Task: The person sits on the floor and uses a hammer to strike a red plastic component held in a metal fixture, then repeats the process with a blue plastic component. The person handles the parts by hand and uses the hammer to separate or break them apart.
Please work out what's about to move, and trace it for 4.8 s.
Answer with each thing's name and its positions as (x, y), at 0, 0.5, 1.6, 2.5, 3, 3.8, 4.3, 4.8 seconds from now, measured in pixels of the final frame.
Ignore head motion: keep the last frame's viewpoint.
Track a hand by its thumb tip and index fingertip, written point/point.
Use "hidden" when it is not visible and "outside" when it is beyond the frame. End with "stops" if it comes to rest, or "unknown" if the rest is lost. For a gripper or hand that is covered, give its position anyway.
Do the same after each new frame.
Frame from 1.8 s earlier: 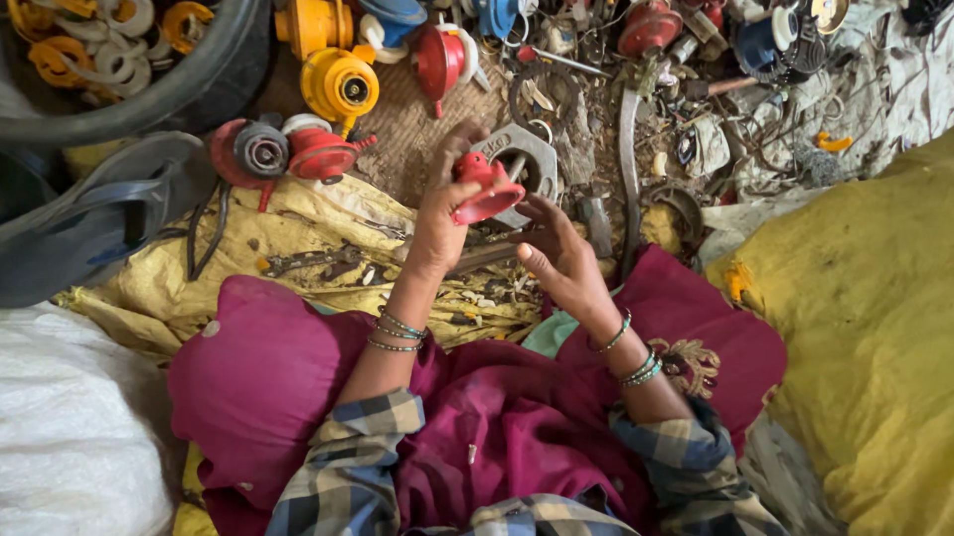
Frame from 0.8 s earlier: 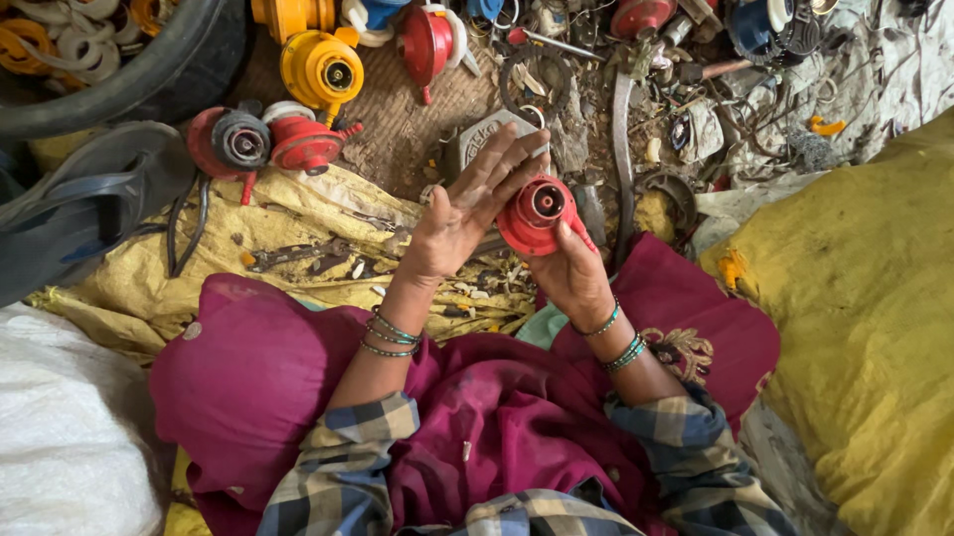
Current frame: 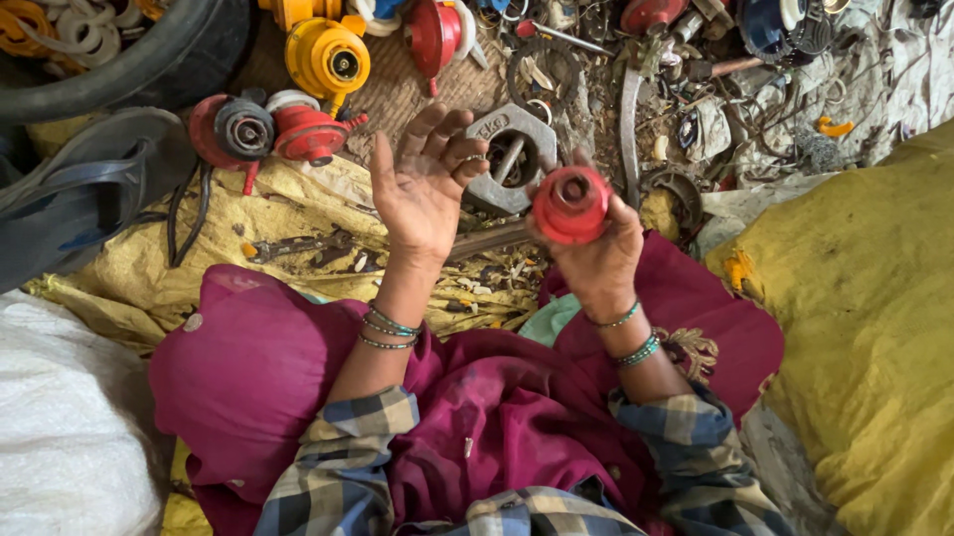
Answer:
red gas regulator housing: (571, 205) (508, 209) (582, 191) (538, 197) (500, 195) (649, 139) (549, 179) (595, 177)
left hand: (374, 138)/(439, 108) (377, 137)/(429, 124) (534, 186)/(536, 156) (510, 182)/(524, 150) (468, 150)/(496, 170) (417, 129)/(460, 141) (416, 133)/(455, 142) (424, 132)/(460, 142)
right hand: (617, 200)/(580, 156) (519, 227)/(508, 174) (623, 181)/(580, 167) (624, 191)/(565, 192) (537, 233)/(553, 230) (638, 208)/(611, 223) (580, 214)/(572, 232) (575, 241)/(576, 246)

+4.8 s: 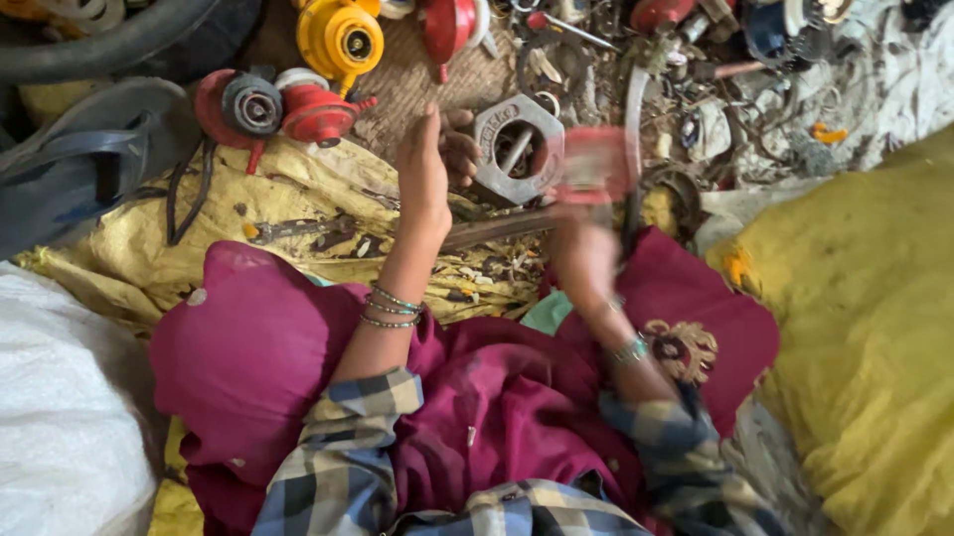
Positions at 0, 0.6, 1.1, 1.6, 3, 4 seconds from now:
red gas regulator housing: (592, 165) (494, 165) (361, 219) hidden hidden hidden
left hand: (429, 108)/(463, 121) (459, 133)/(485, 130) (355, 206)/(341, 170) outside (471, 141)/(453, 102) (474, 146)/(457, 107)
right hand: (568, 228)/(569, 233) (513, 207)/(517, 201) (545, 175)/(547, 165) (528, 197)/(524, 186) (496, 246)/(494, 211) (499, 248)/(492, 217)

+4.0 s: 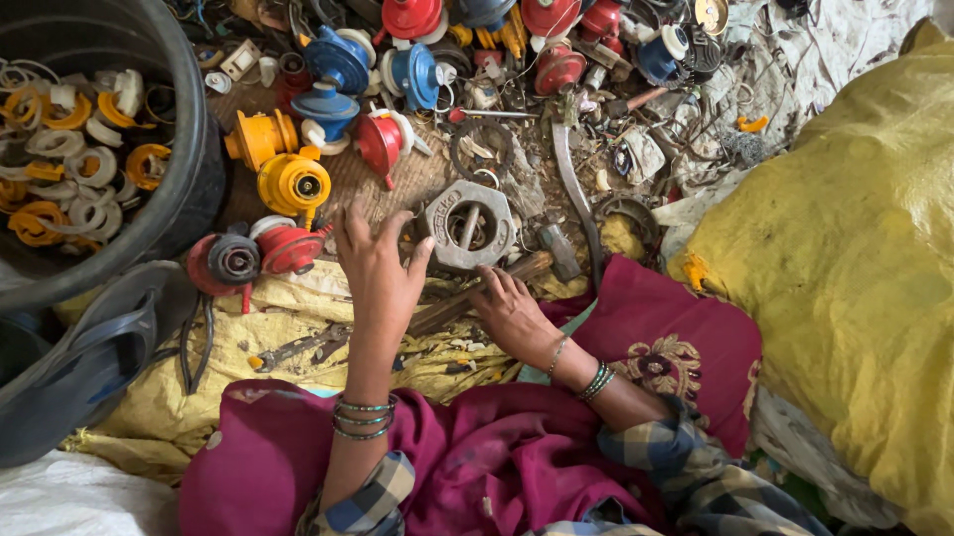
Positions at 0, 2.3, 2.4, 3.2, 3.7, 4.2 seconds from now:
blue gas regulator housing: hidden hidden hidden (511, 265) (409, 234) (433, 235)
white plastic collar: hidden hidden hidden (543, 260) (437, 227) (456, 233)
left hand: (431, 243)/(407, 215) (439, 225)/(414, 196) (439, 224)/(412, 196) (510, 271)/(488, 232) (403, 214)/(403, 216) (412, 212)/(414, 208)

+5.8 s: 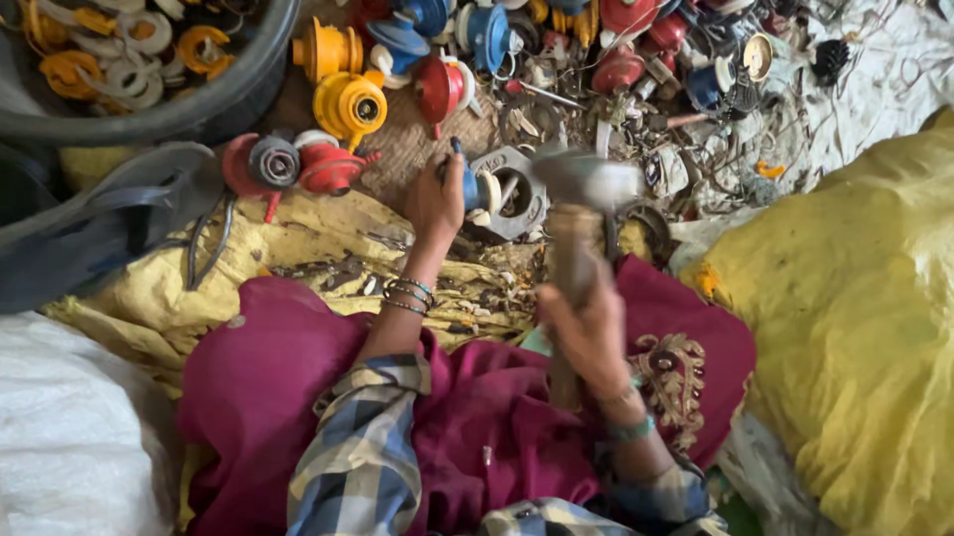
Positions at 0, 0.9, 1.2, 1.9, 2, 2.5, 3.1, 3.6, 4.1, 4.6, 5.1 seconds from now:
wooden-handled hammer: (575, 253) (671, 221) (553, 254) (592, 243) (677, 234) (591, 230) (569, 250) (524, 234) (762, 255) (558, 251) (528, 238)
right hand: (551, 290)/(569, 258) (603, 260)/(608, 245) (541, 270)/(545, 255) (576, 271)/(580, 252) (625, 280)/(630, 255) (572, 254)/(573, 254) (556, 265)/(562, 259) (528, 251)/(543, 244) (658, 299)/(664, 265) (551, 276)/(559, 269) (527, 255)/(541, 253)

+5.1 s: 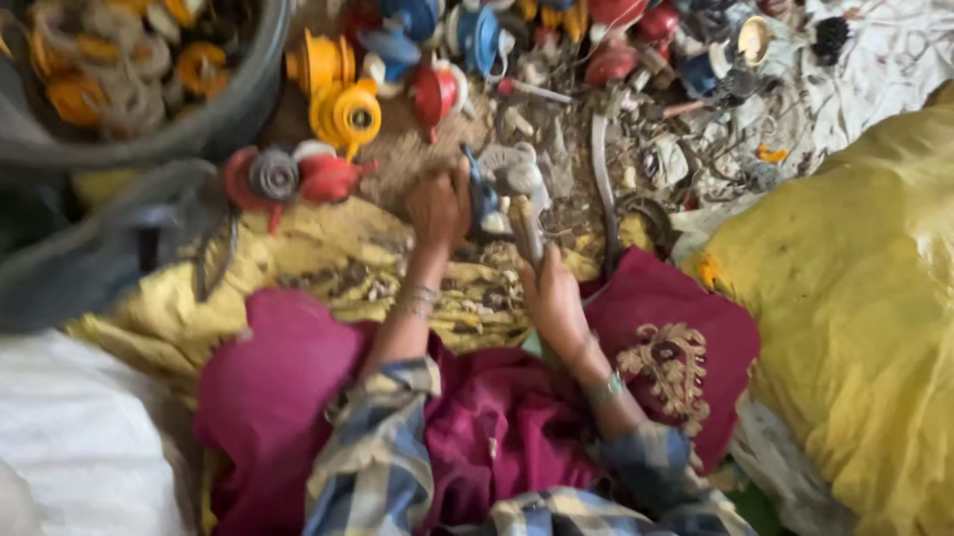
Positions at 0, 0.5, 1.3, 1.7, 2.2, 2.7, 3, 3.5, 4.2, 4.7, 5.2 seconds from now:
blue gas regulator housing: (480, 194) (469, 192) (461, 194) (459, 196) (471, 197) (478, 193) (487, 192) (479, 187) (490, 187) (488, 212) (486, 232)
wooden-handled hammer: (526, 235) (748, 253) (586, 222) (544, 257) (521, 252) stops
white plastic collar: (491, 192) (489, 193) (530, 209) (530, 209) hidden hidden hidden hidden hidden hidden hidden
left hand: (456, 161)/(453, 172) (447, 160)/(445, 176) (435, 156)/(437, 172) (428, 152)/(432, 180) (442, 149)/(437, 191) (452, 145)/(447, 186) (462, 144)/(458, 187) (444, 137)/(456, 185) (469, 138)/(466, 177) (487, 168)/(472, 170) (464, 157)/(456, 145)
right hand: (529, 252)/(542, 249) (639, 283)/(643, 253) (579, 242)/(578, 237) (556, 257)/(573, 243) (541, 213)/(543, 193) (541, 142)/(541, 86) (512, 192)/(525, 146) (538, 216)/(531, 205) (489, 145)/(490, 66) (490, 243)/(502, 180) (480, 264)/(487, 200)

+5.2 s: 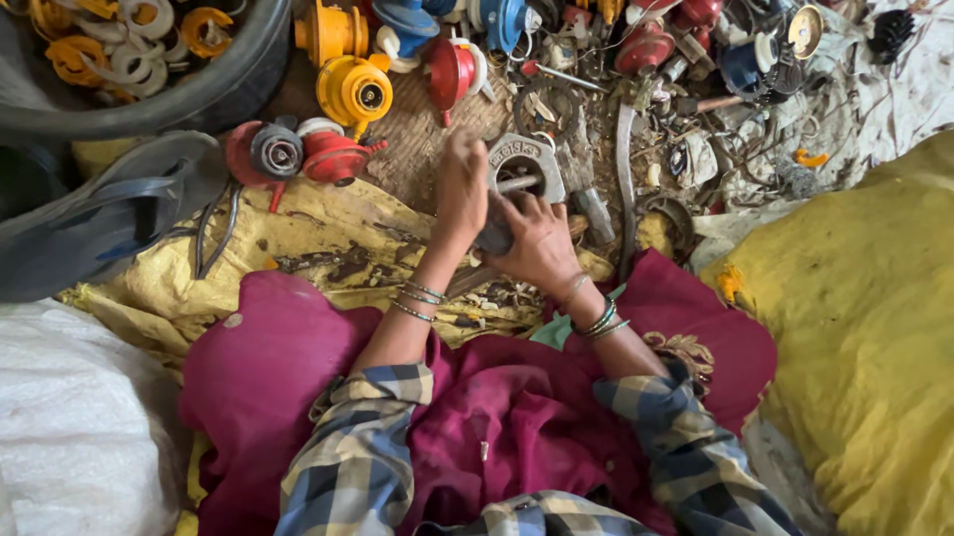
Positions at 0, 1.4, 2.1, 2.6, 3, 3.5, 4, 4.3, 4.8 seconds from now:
blue gas regulator housing: (496, 223) (567, 175) (649, 162) (605, 174) (587, 167) (579, 171) (565, 179) (573, 177) (560, 182)
left hand: (478, 143)/(472, 130) (558, 194)/(550, 157) (500, 140)/(491, 130) (505, 148)/(496, 134) (530, 168)/(530, 164) (546, 177)/(537, 166) (531, 177)/(531, 170) (535, 175)/(534, 170) (524, 180)/(526, 176)
right hand: (488, 257)/(500, 190) (567, 190)/(593, 136) (593, 172)/(655, 160) (578, 190)/(604, 157) (594, 181)/(613, 141) (567, 196)/(607, 145) (547, 203)/(595, 154) (547, 198)/(600, 154) (536, 209)/(587, 159)

